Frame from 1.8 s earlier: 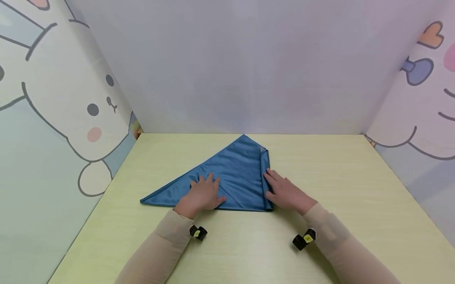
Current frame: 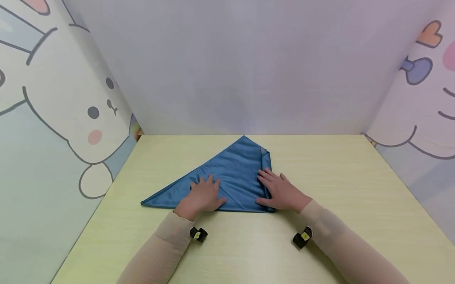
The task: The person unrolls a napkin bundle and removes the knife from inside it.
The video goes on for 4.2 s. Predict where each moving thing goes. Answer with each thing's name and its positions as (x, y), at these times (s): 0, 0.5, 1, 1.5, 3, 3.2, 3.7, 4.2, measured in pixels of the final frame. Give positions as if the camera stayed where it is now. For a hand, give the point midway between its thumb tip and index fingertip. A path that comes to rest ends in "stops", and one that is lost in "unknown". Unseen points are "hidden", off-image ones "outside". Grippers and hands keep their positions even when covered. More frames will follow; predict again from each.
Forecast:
right hand: (258, 190) (261, 189) (264, 189) (273, 187) (267, 192) (265, 193) (274, 190) (276, 189)

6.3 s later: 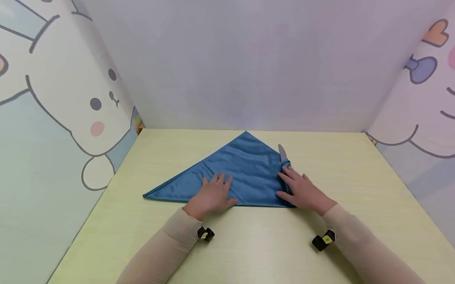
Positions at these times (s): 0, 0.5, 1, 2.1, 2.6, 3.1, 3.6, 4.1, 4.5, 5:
silver table knife: (286, 166) (286, 166) (287, 166) (294, 165) (294, 167) (294, 167) (295, 167) (292, 167) stops
right hand: (281, 185) (282, 185) (286, 184) (297, 183) (301, 184) (303, 185) (298, 186) (291, 188) (288, 186) (290, 185)

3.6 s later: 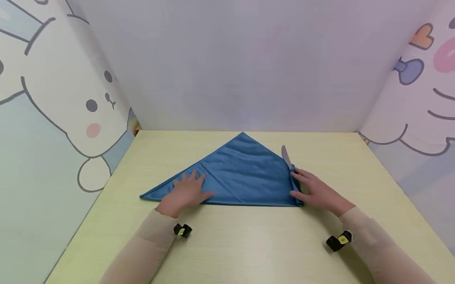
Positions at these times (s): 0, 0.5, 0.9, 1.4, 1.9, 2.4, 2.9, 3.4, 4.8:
left hand: (208, 185) (192, 188) (186, 190) (237, 190) (237, 193) unknown
right hand: (293, 185) (287, 187) (284, 185) (285, 184) (288, 183) (295, 181) (299, 182) (300, 187) (296, 185)

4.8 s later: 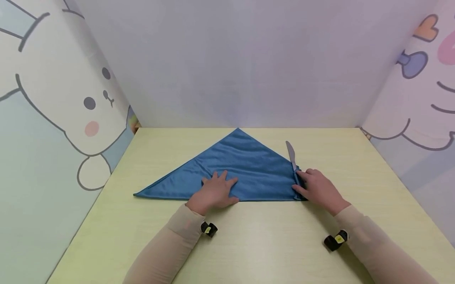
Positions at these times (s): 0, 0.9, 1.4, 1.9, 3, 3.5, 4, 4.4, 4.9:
right hand: (297, 182) (302, 179) (307, 179) (310, 179) (307, 183) (295, 193) (308, 187) (328, 184) (334, 190)

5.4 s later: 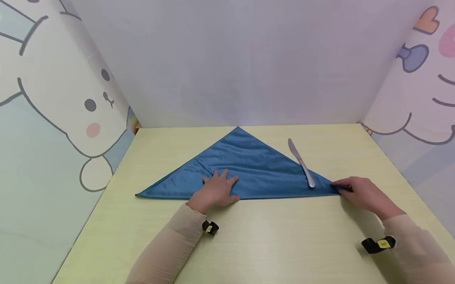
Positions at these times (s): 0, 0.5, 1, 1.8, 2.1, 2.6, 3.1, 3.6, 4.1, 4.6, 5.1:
silver table knife: (301, 163) (301, 163) (301, 163) (301, 161) (301, 161) (300, 161) (307, 150) (317, 153) (314, 153) stops
right hand: (340, 190) (346, 185) (313, 178) (311, 176) (311, 174) (311, 174) (319, 164) (328, 164) (325, 168) stops

